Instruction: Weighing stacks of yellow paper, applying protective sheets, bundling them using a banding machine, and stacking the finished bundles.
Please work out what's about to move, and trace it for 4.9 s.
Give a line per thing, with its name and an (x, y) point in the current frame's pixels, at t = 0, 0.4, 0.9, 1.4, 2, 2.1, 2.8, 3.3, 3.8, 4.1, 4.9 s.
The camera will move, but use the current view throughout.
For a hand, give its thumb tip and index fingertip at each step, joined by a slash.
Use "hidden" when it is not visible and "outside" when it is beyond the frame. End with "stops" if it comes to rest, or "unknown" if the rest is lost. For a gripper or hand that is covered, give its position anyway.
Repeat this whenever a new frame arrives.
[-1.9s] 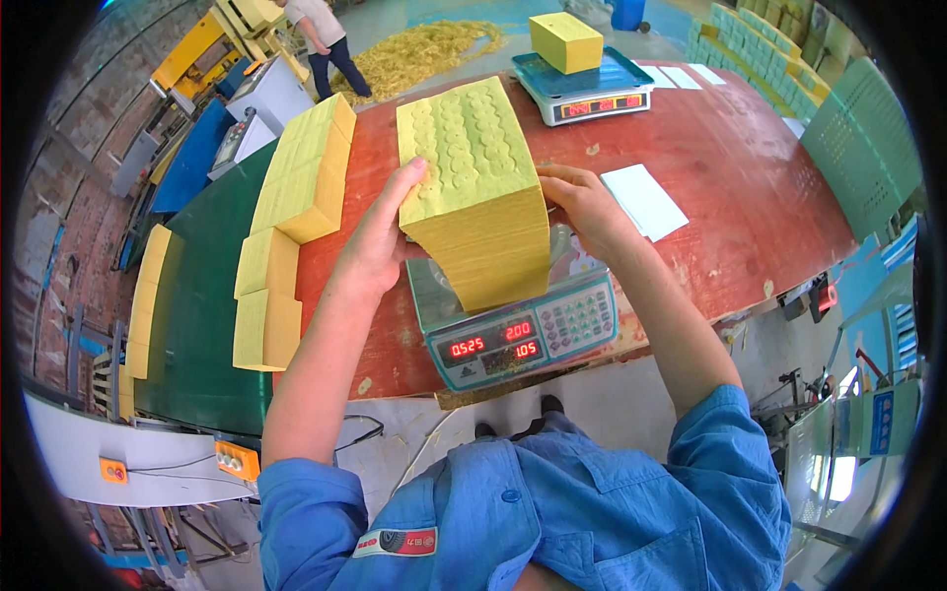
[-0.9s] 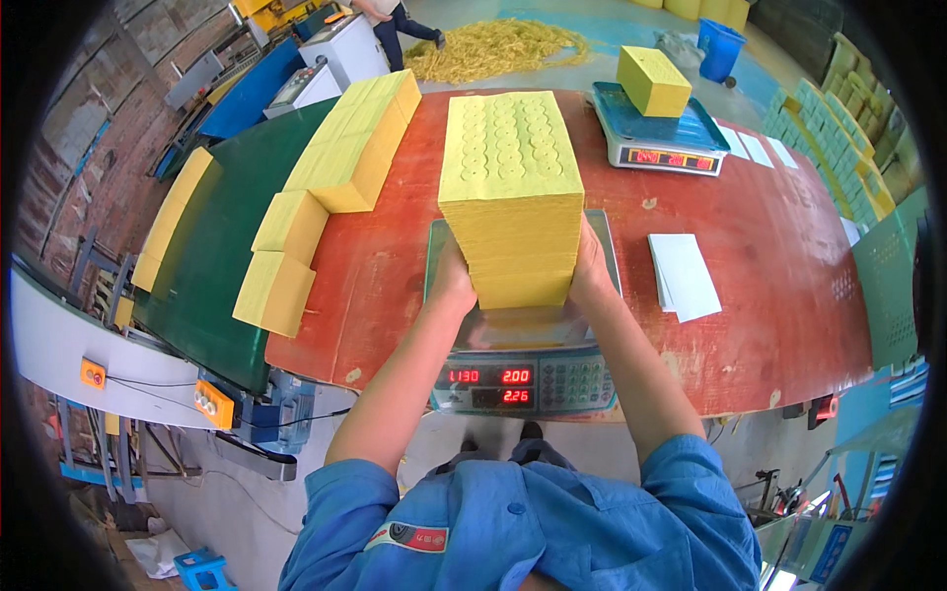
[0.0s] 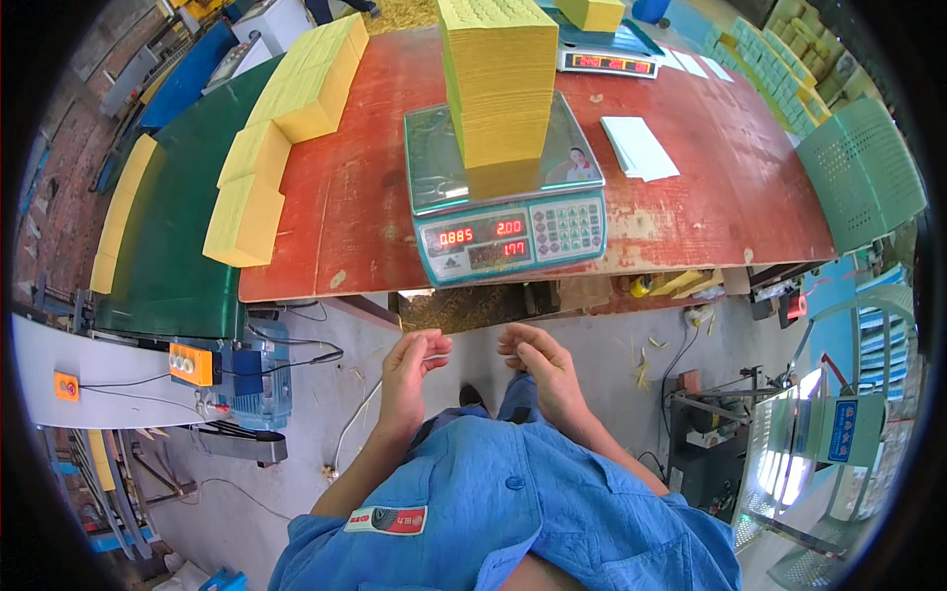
thin bunch of yellow sheets: hidden hidden (490, 57) (490, 57) (490, 57) (490, 57) (490, 57) (500, 59) (498, 50) (452, 18) (494, 4)
left hand: (419, 339)/(439, 335) (466, 347)/(483, 344) (477, 283)/(487, 278) (364, 162)/(375, 153) (378, 92)/(389, 92) (402, 72)/(411, 75) (485, 66)/(483, 71) (500, 72)/(502, 74) (492, 58)/(493, 59) (435, 1)/(437, 5) (480, 38)/(488, 29)
right hand: (522, 347)/(510, 329) (543, 354)/(527, 342) (569, 339)/(551, 335) (554, 285)/(538, 285) (622, 245)/(608, 254) (628, 246)/(614, 255) (633, 244)/(618, 254) (640, 246)/(629, 252) (638, 246)/(628, 250) (636, 246)/(624, 250) (607, 237)/(601, 241)

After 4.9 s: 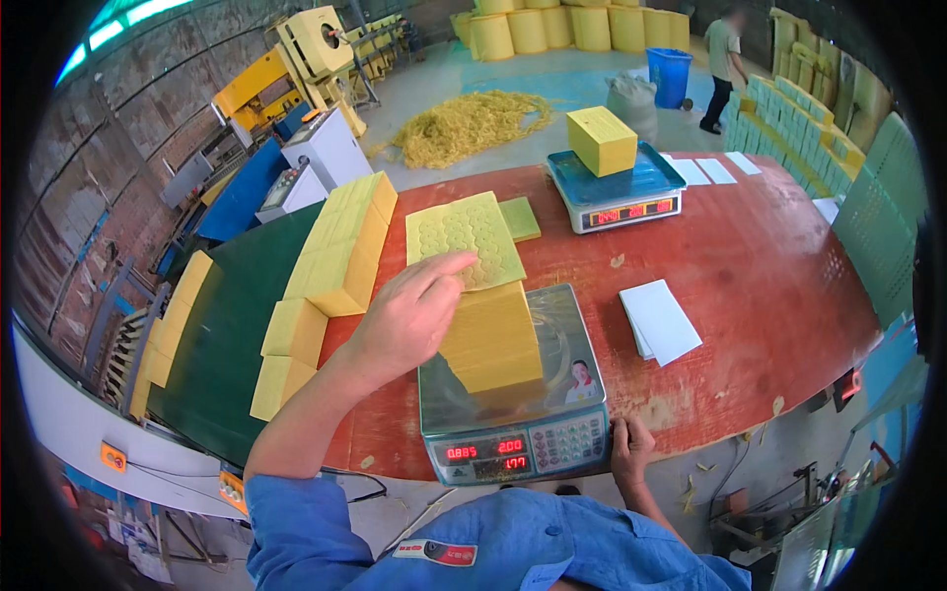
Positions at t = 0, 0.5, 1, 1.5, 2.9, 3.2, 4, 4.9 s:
tall yellow paper stack: (482, 325) (482, 325) (482, 325) (486, 309) (478, 319) (474, 314) (468, 307) (479, 301)
left hand: (450, 295)/(454, 289) (437, 300)/(442, 297) (349, 274)/(364, 242) (420, 287)/(423, 246) (425, 319)/(399, 268) (398, 325)/(378, 283) (419, 317)/(403, 274) (449, 255)/(431, 208)
right hand: (621, 423)/(616, 426) (618, 424)/(614, 426) (649, 389)/(637, 382) (536, 197)/(524, 203) (533, 272)/(518, 242) (535, 278)/(521, 246) (521, 282)/(514, 247) (619, 402)/(604, 395)

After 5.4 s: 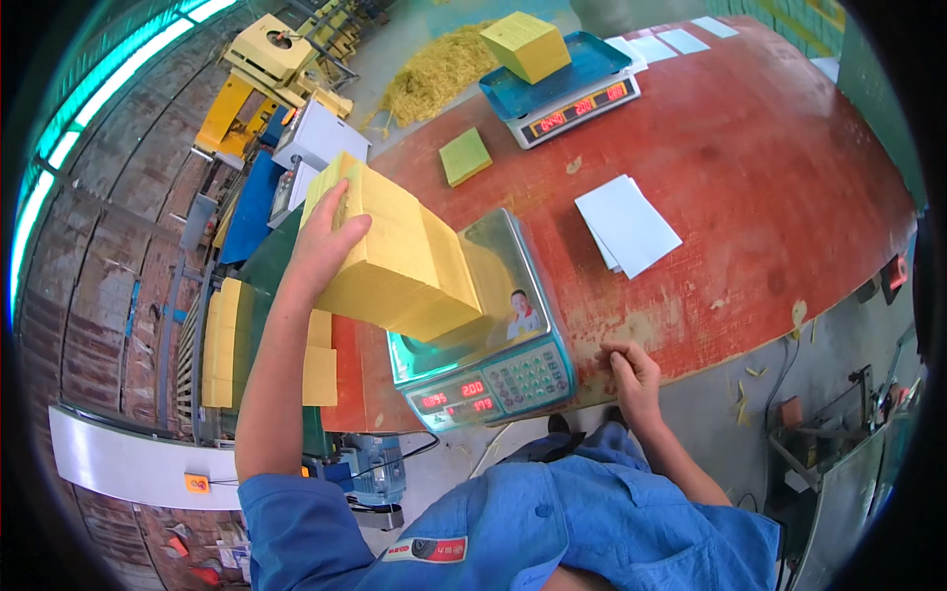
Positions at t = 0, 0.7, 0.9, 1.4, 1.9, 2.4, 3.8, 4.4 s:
thin bunch of yellow sheets: (331, 199) (331, 199) (331, 199) (351, 224) (347, 219) (481, 133) (412, 188) (412, 188)
left hand: (363, 220)/(344, 185) (296, 225)/(293, 216) (309, 254)/(322, 252) (333, 250)/(346, 245) (342, 263)/(351, 252) (397, 401)/(385, 391) (381, 389)/(385, 384) (323, 287)/(322, 282)
right hand: (614, 355)/(603, 349) (606, 335)/(595, 331) (523, 264)/(516, 272) (397, 182)/(415, 196) (391, 173)/(405, 184) (515, 110)/(516, 114) (403, 333)/(398, 324) (396, 426)/(390, 423)

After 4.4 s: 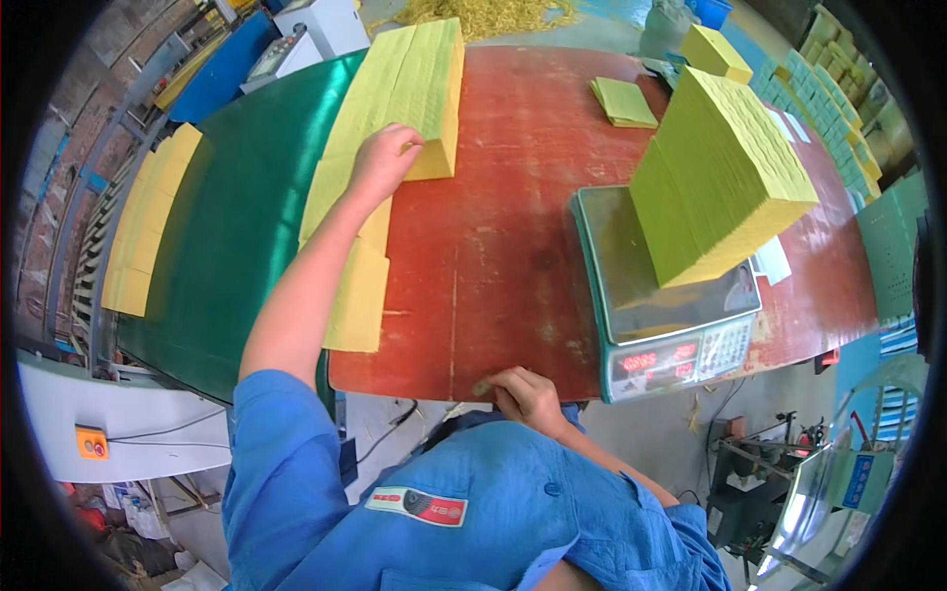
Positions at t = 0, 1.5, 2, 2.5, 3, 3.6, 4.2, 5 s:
few embossed yellow sheets: hidden (515, 321) (713, 304) (742, 107) (742, 121) (742, 129) (716, 126) (686, 123)
left hand: (420, 150)/(420, 144) (508, 332)/(514, 320) (622, 298)/(617, 264) (699, 84)/(698, 108) (706, 102)/(700, 126) (700, 118)/(698, 145) (539, 258)/(539, 285) (651, 77)/(610, 108)
right hand: (501, 389)/(496, 384) (509, 364)/(530, 316) (755, 283)/(766, 220) (758, 99)/(748, 68) (747, 107)/(740, 72) (748, 113)/(743, 94) (781, 243)/(770, 235) (714, 160)/(696, 159)

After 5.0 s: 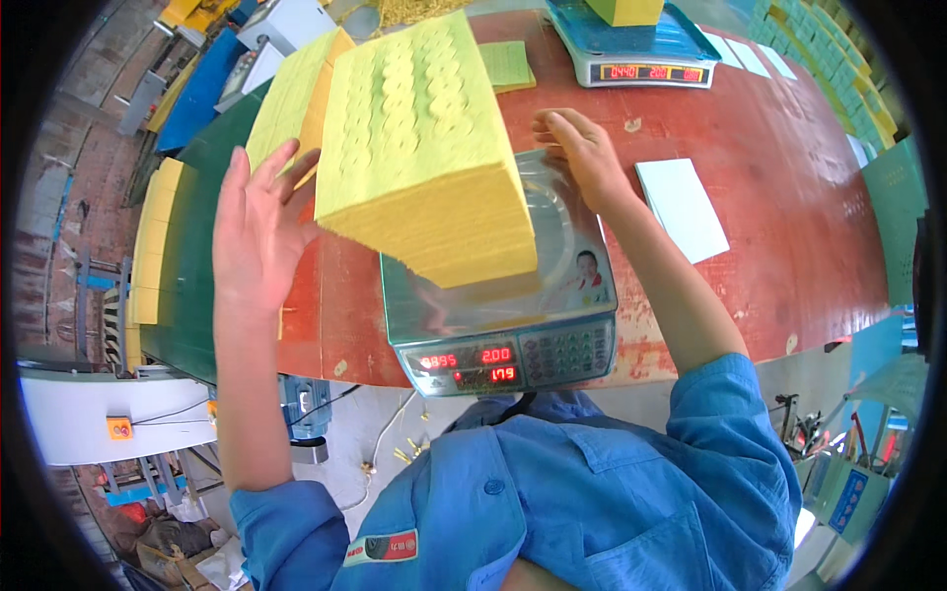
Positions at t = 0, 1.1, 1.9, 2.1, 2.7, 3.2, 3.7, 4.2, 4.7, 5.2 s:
tall yellow paper stack: (426, 165) (526, 234) (839, 226) (831, 230) (865, 220) (886, 183) (879, 178) stops
few embossed yellow sheets: (407, 111) (475, 194) (838, 206) (833, 199) (866, 207) (897, 166) hidden hidden hidden hidden
left hand: (241, 152)/(305, 147) (436, 195)/(483, 196) (854, 215)/(828, 205) (873, 214)/(868, 165) (857, 220)/(883, 212) (878, 171)/(894, 164) (868, 242)/(883, 238) (566, 300)/(560, 242) (290, 324)/(284, 302) (283, 189)/(281, 180)
right hand: (551, 118)/(533, 121) (590, 335)/(561, 317) (838, 266)/(821, 266) (847, 274)/(836, 270) (807, 251)/(823, 230) (849, 189)/(857, 181) (849, 203)/(848, 197) (768, 236)/(762, 227) (366, 392)/(350, 392) (262, 229)/(254, 220)

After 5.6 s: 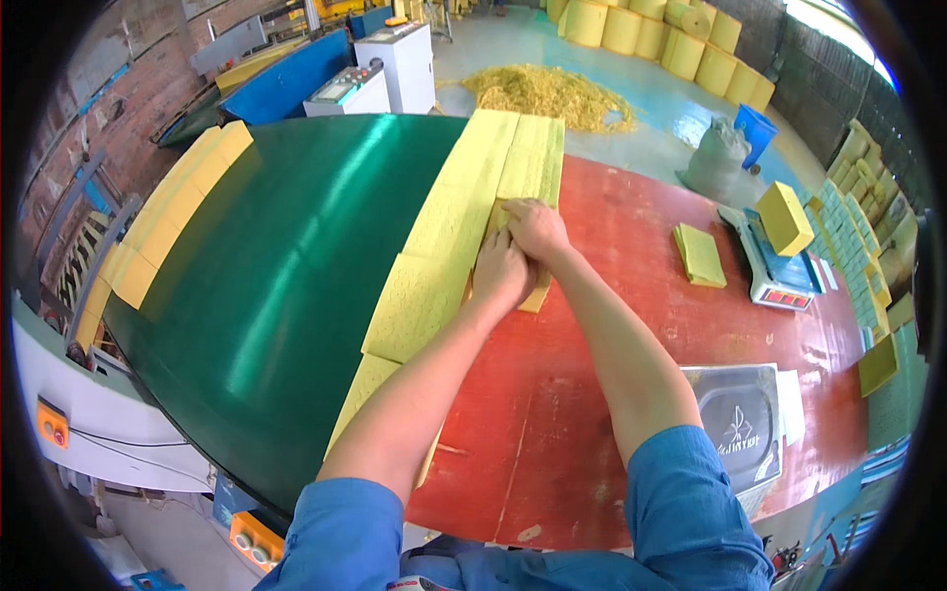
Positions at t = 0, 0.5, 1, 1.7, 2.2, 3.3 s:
short yellow paper stack: (521, 260) (556, 391) (552, 498) (747, 464) (757, 421) (784, 395)
left hand: (526, 253)/(521, 236) (556, 418)/(553, 382) (558, 533)/(556, 499) (690, 482)/(709, 460) (681, 480)/(704, 486) (556, 210)/(532, 190)
right hand: (512, 214)/(504, 204) (568, 362)/(567, 351) (556, 553)/(540, 540) (779, 495)/(788, 470) (774, 428)/(776, 408) (534, 172)/(528, 163)

